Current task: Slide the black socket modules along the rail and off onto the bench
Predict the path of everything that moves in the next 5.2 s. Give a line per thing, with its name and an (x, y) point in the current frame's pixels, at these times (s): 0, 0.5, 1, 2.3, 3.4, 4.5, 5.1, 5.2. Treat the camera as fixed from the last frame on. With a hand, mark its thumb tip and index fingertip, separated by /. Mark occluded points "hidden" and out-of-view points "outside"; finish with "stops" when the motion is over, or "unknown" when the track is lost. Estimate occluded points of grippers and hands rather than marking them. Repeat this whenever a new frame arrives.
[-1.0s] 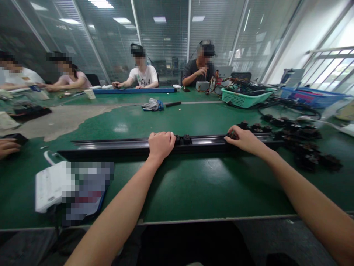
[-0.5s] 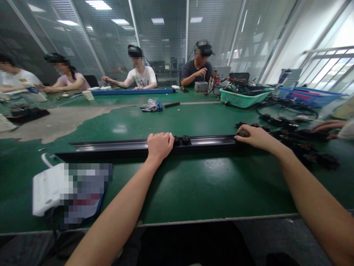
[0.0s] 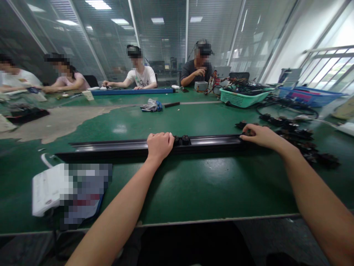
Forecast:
black socket module: (248, 133) (255, 132) (265, 131) hidden hidden hidden hidden hidden
left hand: (172, 134)/(169, 141) (172, 134)/(170, 141) (171, 134)/(169, 141) (171, 134)/(169, 141) (170, 132)/(168, 137) (164, 131)/(163, 138) stops
right hand: (240, 137)/(243, 135) (247, 136)/(250, 134) (256, 135)/(260, 133) unknown

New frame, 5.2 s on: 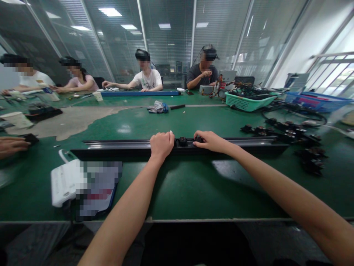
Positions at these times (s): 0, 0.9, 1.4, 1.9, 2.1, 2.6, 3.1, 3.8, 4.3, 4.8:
black socket module: (199, 140) (213, 139) (220, 139) (226, 138) (229, 138) (237, 137) (243, 136) (252, 136) (253, 136) (258, 137)
left hand: (171, 132)/(169, 140) (179, 134)/(180, 139) (165, 128)/(165, 137) (167, 133)/(166, 140) stops
right hand: (194, 144)/(194, 141) (208, 143)/(209, 140) (214, 143)/(218, 140) (221, 143)/(224, 139) (224, 142)/(227, 139) (232, 141)/(233, 139) (238, 140)/(239, 138) (245, 140)/(248, 138) (246, 139)/(249, 138) (250, 139)/(254, 138)

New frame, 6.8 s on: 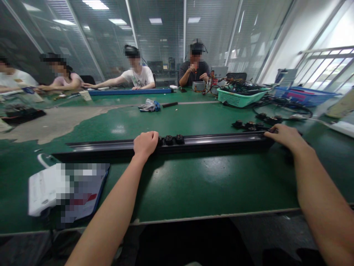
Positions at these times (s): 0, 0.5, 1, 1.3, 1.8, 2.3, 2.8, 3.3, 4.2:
black socket module: (272, 131) (279, 130) hidden hidden hidden hidden hidden hidden hidden
black socket module: (180, 139) (180, 139) (180, 139) (180, 139) (180, 139) (182, 139) (191, 137) (201, 137) (210, 136)
right hand: (264, 133)/(269, 133) (271, 134)/(277, 133) unknown

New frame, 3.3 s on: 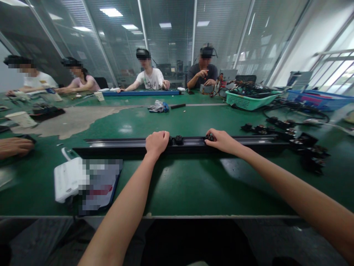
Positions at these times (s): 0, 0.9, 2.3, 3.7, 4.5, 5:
black socket module: (210, 137) (219, 137) (235, 135) (264, 133) (289, 133) (292, 133)
right hand: (205, 141)/(206, 138) (214, 140)/(215, 137) (229, 139)/(232, 136) (256, 137)/(261, 136) (281, 136)/(284, 135) (282, 136)/(288, 134)

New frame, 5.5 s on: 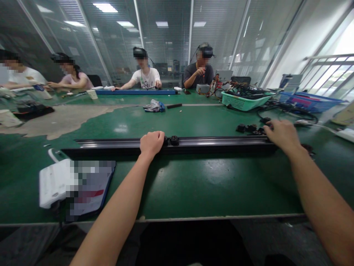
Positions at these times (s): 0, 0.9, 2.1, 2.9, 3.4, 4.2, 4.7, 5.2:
black socket module: (175, 140) (176, 138) (242, 136) (254, 136) (266, 136) (283, 136) hidden hidden
right hand: (264, 126)/(267, 124) (171, 142)/(173, 139) (237, 139)/(236, 137) (247, 138)/(249, 137) (257, 138)/(263, 137) (273, 137)/(278, 136) unknown

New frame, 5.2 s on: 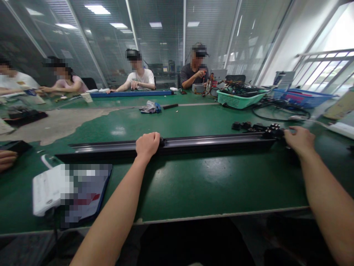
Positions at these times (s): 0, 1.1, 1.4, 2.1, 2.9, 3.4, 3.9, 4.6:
black socket module: (161, 142) (161, 139) (161, 139) (186, 138) (212, 136) (230, 134) (270, 131) hidden

